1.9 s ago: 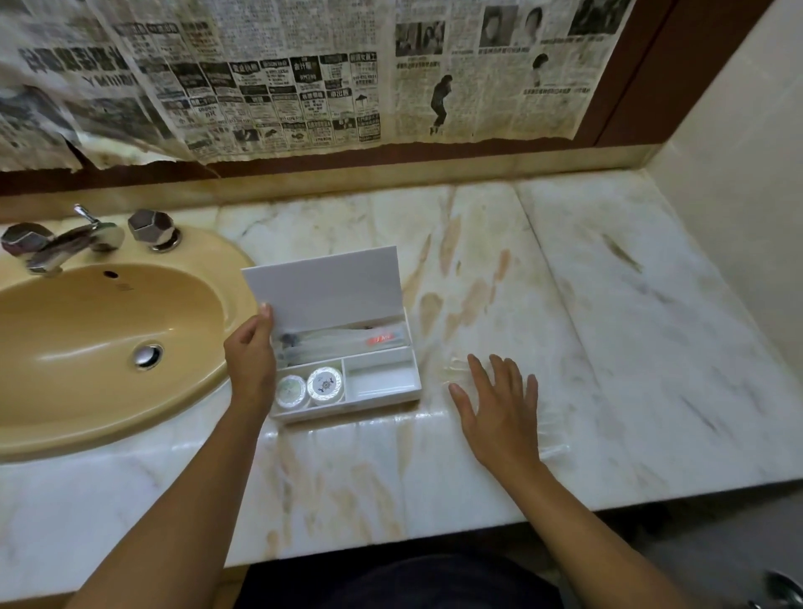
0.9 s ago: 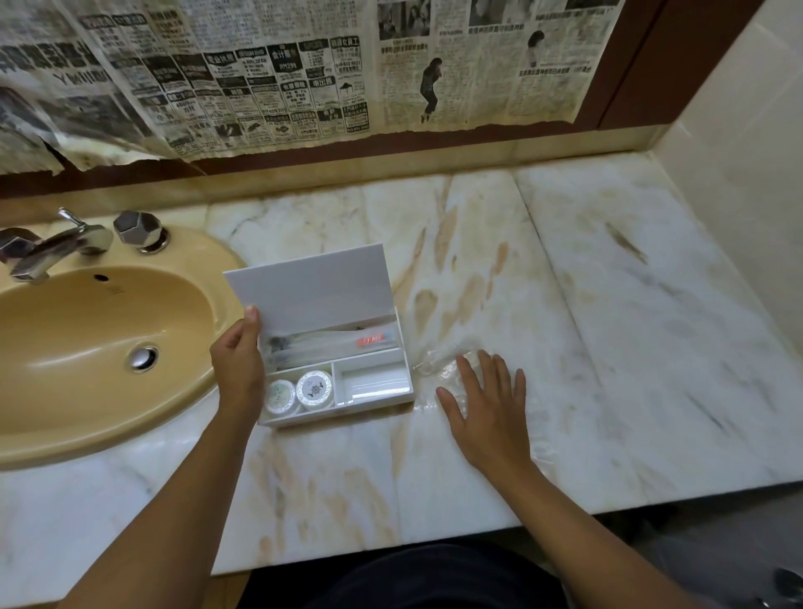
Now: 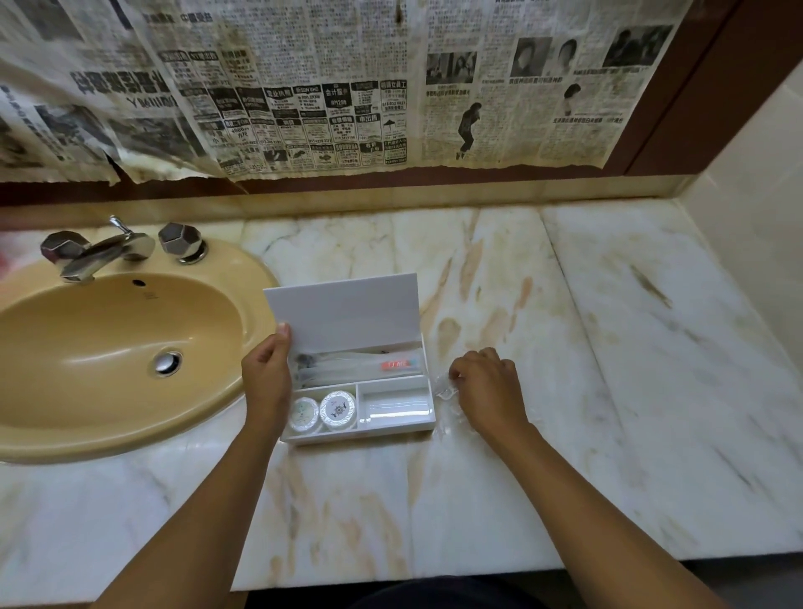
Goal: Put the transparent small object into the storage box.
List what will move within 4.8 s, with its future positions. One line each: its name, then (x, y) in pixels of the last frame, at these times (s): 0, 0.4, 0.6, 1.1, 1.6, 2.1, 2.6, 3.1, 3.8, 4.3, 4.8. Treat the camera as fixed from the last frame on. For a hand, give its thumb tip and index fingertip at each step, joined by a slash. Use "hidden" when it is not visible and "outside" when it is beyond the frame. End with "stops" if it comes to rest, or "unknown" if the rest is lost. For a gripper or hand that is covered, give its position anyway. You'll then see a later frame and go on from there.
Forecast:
clear plastic floss pick: (448, 383) (418, 349) (378, 393) (366, 405) (397, 412) (397, 412) (397, 412) hidden hidden hidden hidden
clear plastic floss pick: hidden hidden hidden hidden hidden (441, 387) (436, 374) (374, 388) (370, 406) hidden hidden
right hand: (471, 375)/(451, 376) (430, 350)/(422, 353) (391, 390)/(379, 391) (375, 410)/(375, 421) (449, 358)/(436, 350) (460, 377)/(446, 371) (456, 368)/(441, 371) (384, 381)/(373, 382) (371, 404)/(376, 416) (438, 345)/(428, 347) (468, 367)/(451, 369)

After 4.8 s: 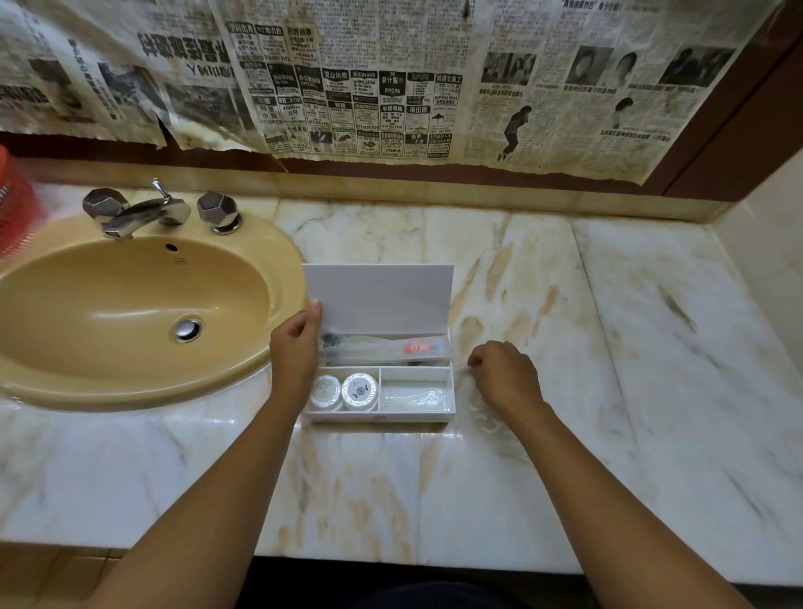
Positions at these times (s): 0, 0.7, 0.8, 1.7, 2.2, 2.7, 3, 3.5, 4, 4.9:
clear plastic floss pick: (472, 368) (400, 383) (396, 386) hidden hidden hidden hidden hidden hidden hidden
clear plastic floss pick: hidden hidden hidden hidden (488, 384) (440, 345) (400, 383) hidden hidden hidden
right hand: (490, 365)/(472, 366) (424, 384)/(404, 385) (425, 392)/(409, 400) (479, 358)/(462, 341) (515, 385)/(493, 379) (447, 338)/(439, 336) (419, 382)/(407, 387) (399, 395)/(395, 397) (454, 356)/(435, 348) (492, 351)/(480, 347)

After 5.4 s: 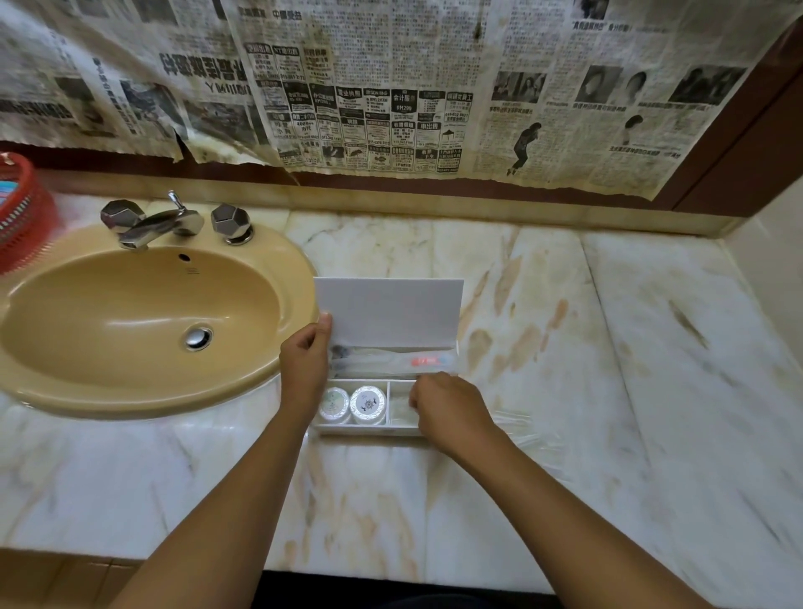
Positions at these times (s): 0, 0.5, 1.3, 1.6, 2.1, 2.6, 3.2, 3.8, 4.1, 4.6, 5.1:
clear plastic floss pick: hidden hidden (483, 413) (486, 409) (450, 371) (400, 400) hidden hidden hidden hidden hidden
clear plastic floss pick: hidden hidden hidden hidden hidden hidden hidden (486, 408) (480, 376) (412, 395) hidden
right hand: (437, 407)/(416, 400) (430, 414)/(415, 413) (501, 417)/(480, 401) (504, 411)/(487, 403) (458, 360)/(447, 364) (409, 395)/(410, 411) (435, 372)/(429, 381) (510, 413)/(493, 403) (494, 376)/(486, 377) (430, 392)/(419, 391) (400, 397)/(413, 411)

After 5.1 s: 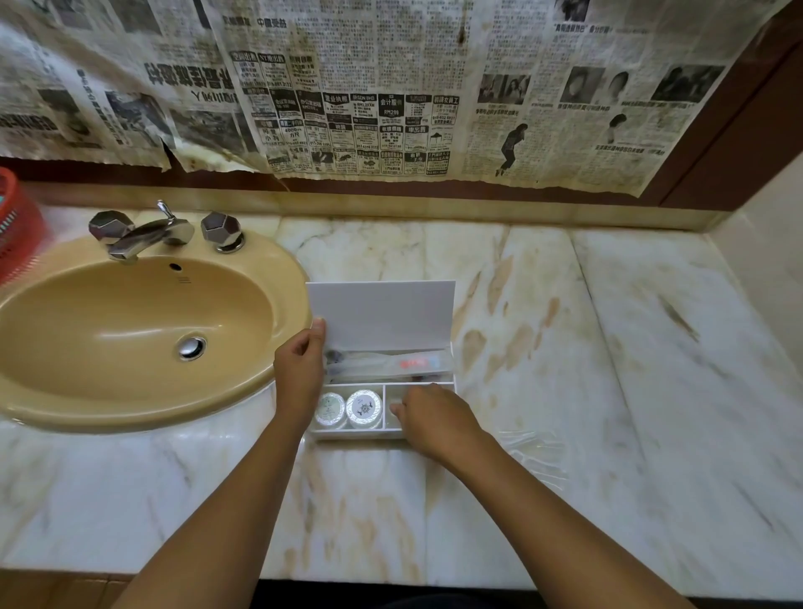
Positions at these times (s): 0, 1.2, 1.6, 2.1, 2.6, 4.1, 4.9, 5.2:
clear plastic floss pick: hidden hidden (471, 395) (415, 388) hidden hidden hidden hidden
clear plastic floss pick: hidden hidden hidden hidden hidden (449, 359) (399, 408) hidden
right hand: (395, 400)/(409, 413) (476, 389)/(477, 403) (501, 392)/(477, 391) (424, 382)/(411, 384) (403, 409)/(419, 426) (464, 353)/(455, 358) (407, 409)/(420, 430) (433, 386)/(423, 376)

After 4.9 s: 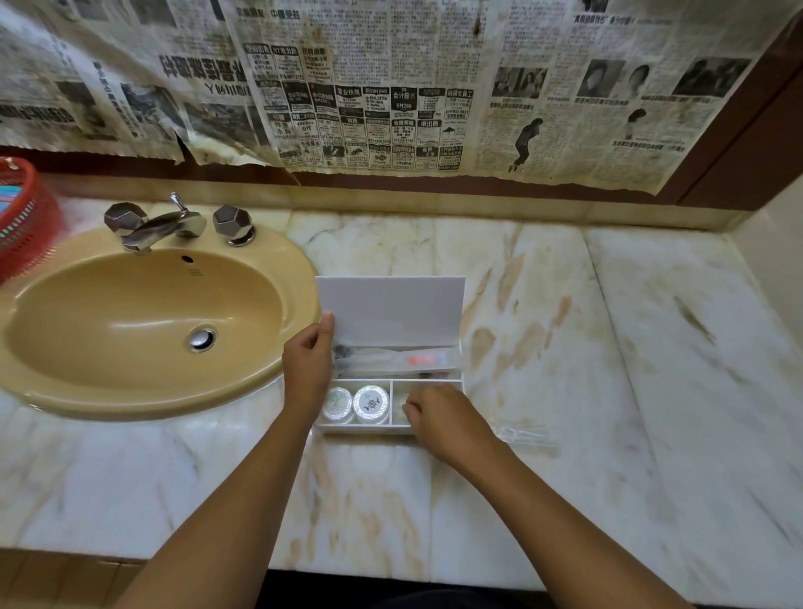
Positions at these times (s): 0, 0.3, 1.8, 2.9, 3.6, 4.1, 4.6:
clear plastic floss pick: hidden hidden hidden hidden (493, 397) (411, 386) (405, 403)
right hand: (414, 405)/(427, 426) (441, 383)/(431, 373) (433, 383)/(416, 382) (477, 380)/(462, 373) (511, 400)/(493, 399) (426, 381)/(411, 382) (415, 398)/(415, 418)

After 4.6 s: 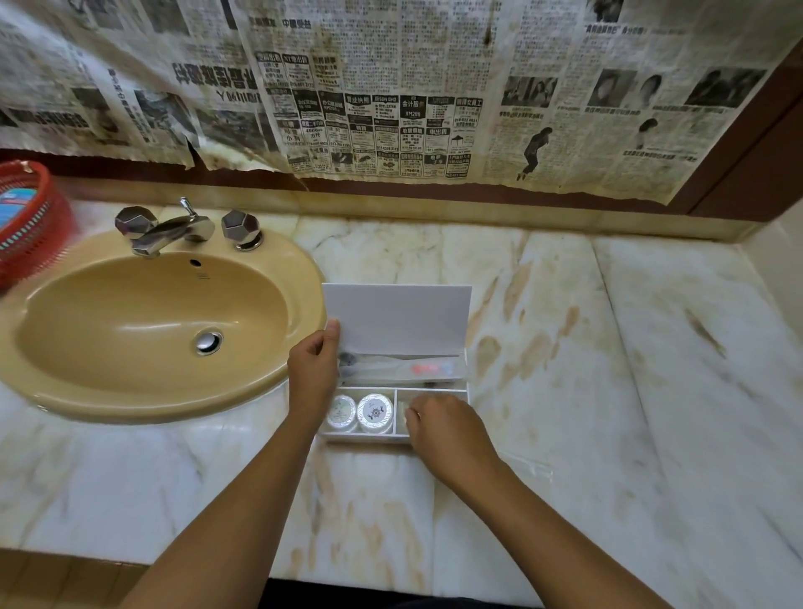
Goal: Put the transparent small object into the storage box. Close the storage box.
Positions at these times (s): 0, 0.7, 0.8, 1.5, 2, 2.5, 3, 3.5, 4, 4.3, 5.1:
white storage box with hinged lid: (395, 369) (395, 368) (395, 367) (395, 369) (395, 368) (395, 370) (395, 373) (391, 393) (392, 396) (393, 396) (402, 377)
clear plastic floss pick: (529, 467) (490, 432) (484, 427) (438, 387) (405, 405) hidden hidden hidden hidden hidden hidden
left hand: (333, 321)/(326, 360) (333, 318)/(332, 361) (335, 316)/(332, 358) (333, 320)/(334, 361) (333, 318)/(327, 363) (334, 321)/(333, 359) (313, 320)/(345, 339) (308, 315)/(338, 341) (326, 330)/(343, 345) (338, 367)/(340, 345) (349, 350)/(347, 341)
right hand: (419, 408)/(418, 428) (497, 424)/(482, 407) (506, 445)/(490, 424) (445, 385)/(431, 380) (418, 408)/(420, 422) (405, 389)/(416, 411) (421, 326)/(409, 308) (417, 392)/(400, 393) (414, 415)/(401, 420) (410, 418)/(403, 418) (458, 368)/(468, 355)

